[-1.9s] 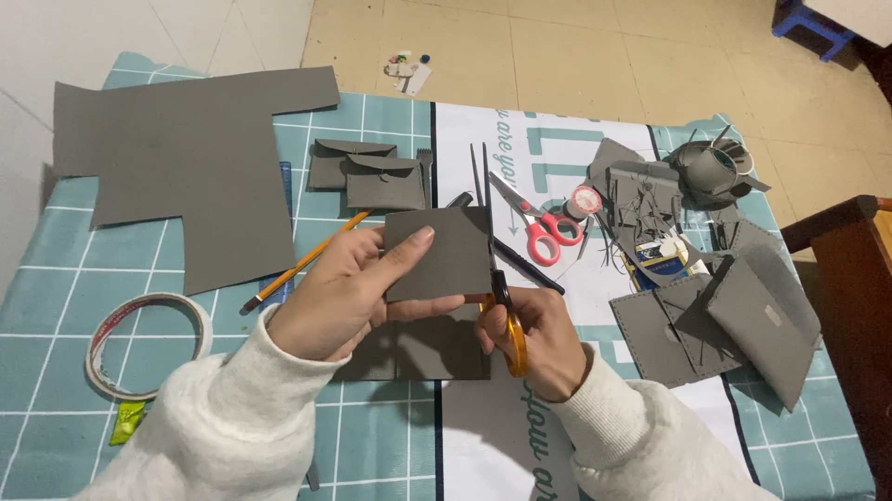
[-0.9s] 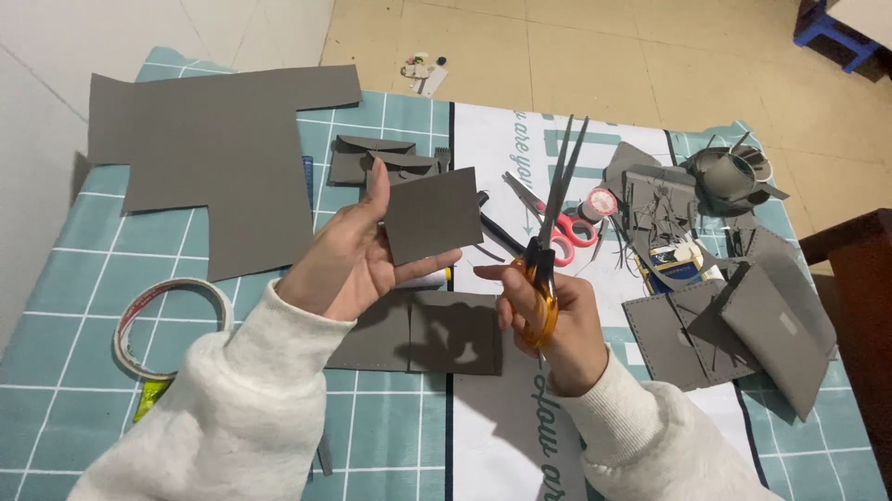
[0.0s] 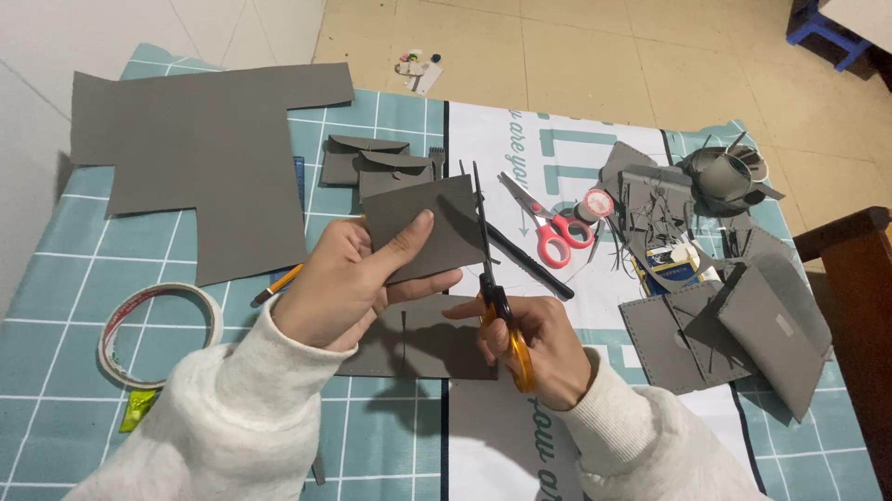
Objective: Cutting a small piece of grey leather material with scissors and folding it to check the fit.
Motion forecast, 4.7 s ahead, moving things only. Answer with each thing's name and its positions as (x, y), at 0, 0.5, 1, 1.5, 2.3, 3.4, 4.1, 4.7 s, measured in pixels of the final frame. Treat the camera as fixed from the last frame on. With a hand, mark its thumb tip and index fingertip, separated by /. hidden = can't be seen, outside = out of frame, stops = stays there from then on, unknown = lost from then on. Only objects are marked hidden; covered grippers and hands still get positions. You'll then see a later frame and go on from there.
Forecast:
small grey leather square: (424, 230) (427, 230) (425, 226) (423, 225) (412, 215) (406, 219) (413, 224) (413, 224)
left hand: (431, 217)/(357, 267) (437, 223)/(353, 269) (435, 223)/(355, 271) (433, 221)/(354, 273) (427, 211)/(356, 267) (424, 212)/(380, 265) (426, 218)/(368, 272) (430, 219)/(353, 274)
right hand: (493, 320)/(452, 325) (490, 317)/(457, 331) (487, 314)/(493, 370) (484, 317)/(459, 346) (493, 312)/(448, 330) (479, 325)/(446, 342) (481, 329)/(461, 361) (479, 326)/(449, 342)

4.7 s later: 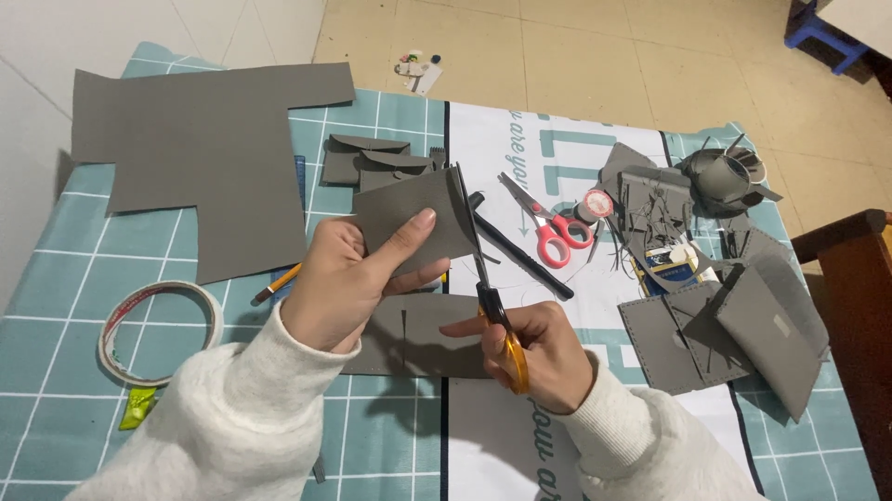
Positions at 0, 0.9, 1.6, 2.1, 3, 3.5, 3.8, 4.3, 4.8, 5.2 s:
orange-handled scissors: (488, 294) (523, 265) (520, 262) (521, 264) (487, 294) stops
small grey leather square: (414, 223) (406, 198) (403, 197) (367, 162) (414, 181) (423, 195) (421, 199) (416, 194) stops
left hand: (432, 217)/(355, 272) (386, 175)/(400, 214) (400, 176)/(425, 195) (362, 177)/(344, 155) (420, 215)/(406, 165) (440, 239)/(416, 183) (440, 241)/(430, 199) (437, 239)/(432, 202) (436, 235)/(426, 205) (434, 233)/(425, 208)
right hand: (479, 324)/(449, 341) (552, 279)/(453, 309) (543, 281)/(464, 301) (542, 283)/(464, 307) (488, 324)/(439, 325) (493, 331)/(491, 370) (494, 330)/(461, 353) (507, 329)/(448, 336) (494, 319)/(452, 340) (489, 319)/(458, 351)

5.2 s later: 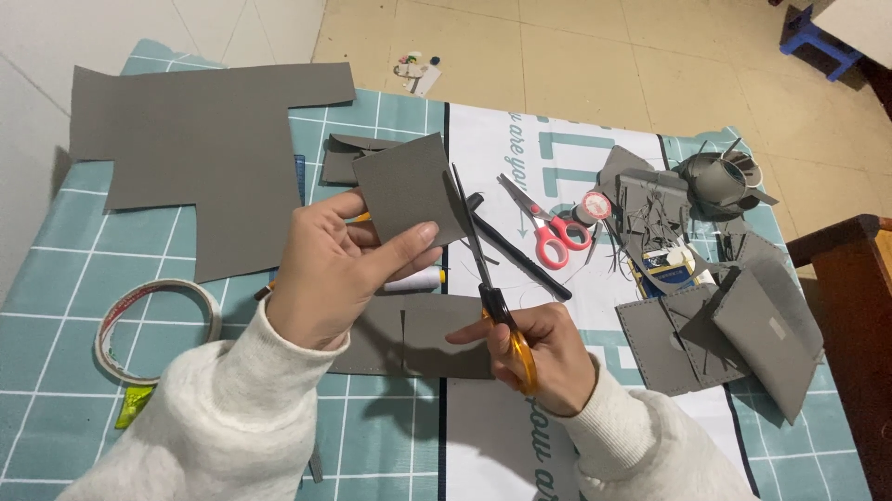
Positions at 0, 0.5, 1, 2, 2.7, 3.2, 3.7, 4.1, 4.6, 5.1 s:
small grey leather square: (410, 193) (424, 209) (422, 208) (437, 218) (444, 221) (445, 222) (442, 222) (441, 221) (454, 234) (453, 235)
left hand: (433, 234)/(425, 209) (443, 250)/(441, 222) (442, 249)/(440, 219) (454, 257)/(452, 231) (451, 243)/(452, 243) (453, 248)/(461, 245) (450, 248)/(459, 237) (450, 245)/(458, 234) (458, 257)/(468, 240) (461, 259)/(471, 239)
right hand: (487, 320)/(456, 352) (491, 312)/(480, 376) (501, 322)/(455, 350) (496, 309)/(463, 351) (502, 315)/(501, 379) (495, 311)/(489, 378) (493, 313)/(453, 336) (491, 315)/(458, 343) (504, 308)/(507, 371) (499, 310)/(455, 334)

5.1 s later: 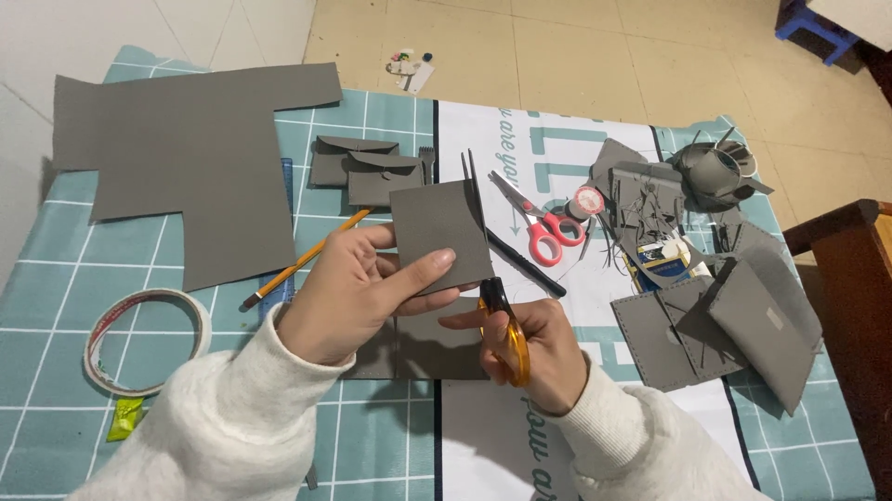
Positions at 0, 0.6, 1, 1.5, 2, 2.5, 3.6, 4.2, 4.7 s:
orange-handled scissors: (493, 285) (491, 285) (489, 284) (504, 281) (500, 282) (510, 264) (497, 276) (510, 276) (540, 248)
small grey leather square: (440, 235) (440, 234) (438, 232) (451, 246) (449, 247) (365, 171) (379, 208) (393, 201) (394, 203)
left hand: (449, 260)/(460, 238) (447, 259)/(462, 234) (446, 255)/(458, 238) (457, 268)/(469, 258) (457, 269)/(470, 253) (366, 186)/(361, 216) (411, 196)/(395, 218) (402, 203)/(400, 186) (376, 195)/(338, 227)
right hand: (490, 311)/(448, 335) (489, 308)/(448, 331) (478, 307)/(449, 333) (509, 300)/(484, 364) (493, 302)/(453, 328) (526, 285)/(449, 304) (519, 305)/(456, 333) (524, 321)/(449, 333) (564, 258)/(470, 287)

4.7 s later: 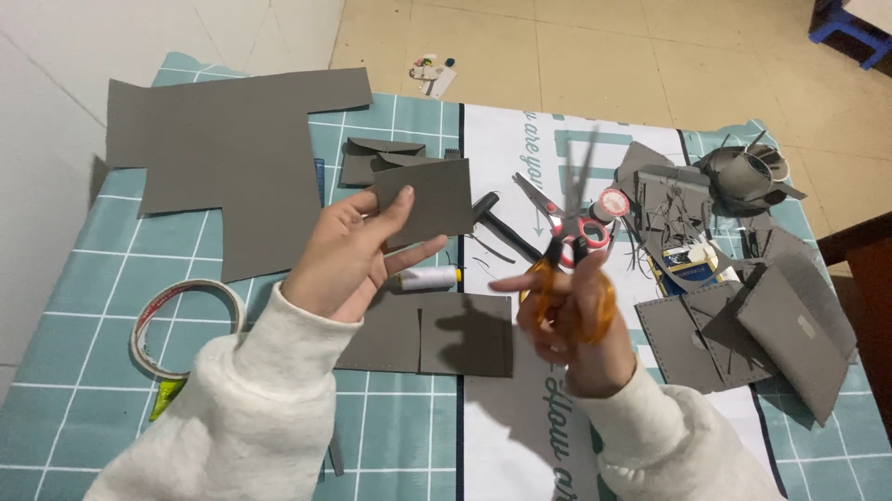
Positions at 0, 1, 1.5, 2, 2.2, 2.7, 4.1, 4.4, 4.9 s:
orange-handled scissors: (566, 248) (585, 309) (567, 285) stops
small grey leather square: (425, 200) (462, 281) (470, 330) (463, 338) stops
left hand: (409, 193)/(372, 222) (463, 280)/(453, 257) (475, 337)/(453, 279) (421, 386)/(415, 357) (424, 389)/(416, 357) (422, 378)/(420, 355) (431, 379)/(440, 358) (408, 380)/(441, 360) (405, 368)/(438, 363)
right hand: (592, 257)/(495, 285) (582, 369)/(621, 335) (507, 318)/(511, 309) (497, 327)/(504, 322) (491, 327)/(504, 329) (486, 333)/(503, 331) (489, 331)/(499, 313) (489, 331)/(496, 315) (499, 324)/(497, 311)

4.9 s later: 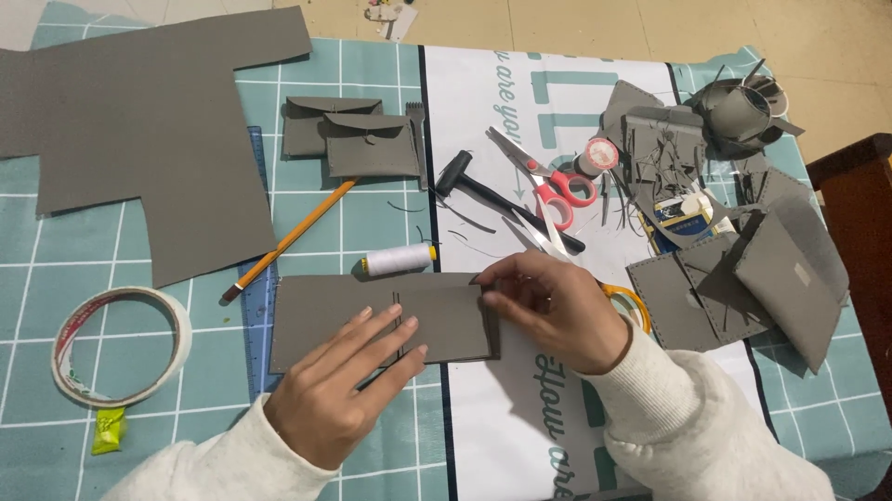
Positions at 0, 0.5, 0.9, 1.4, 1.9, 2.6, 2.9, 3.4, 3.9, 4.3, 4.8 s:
small grey leather square: (445, 320) (445, 320) (444, 319) (443, 317) (472, 271) (454, 317) (448, 319) stops
left hand: (387, 358)/(423, 351) (389, 364)/(423, 351) (383, 359)/(422, 348) (382, 359)/(421, 351) (401, 367)/(423, 351) (432, 390)/(375, 345) (422, 365)/(381, 334) (431, 376)/(397, 286) (426, 373)/(400, 312) (423, 369)/(417, 297) (426, 368)/(422, 303)
right hand: (486, 299)/(483, 285) (487, 297)/(486, 286) (486, 297)/(479, 280) (489, 289)/(485, 279) (522, 260)/(511, 241) (502, 292)/(488, 285) (488, 299)/(481, 286) (479, 304)/(475, 267) (481, 304)/(476, 264) (478, 300)/(478, 273) (478, 294)/(479, 270)

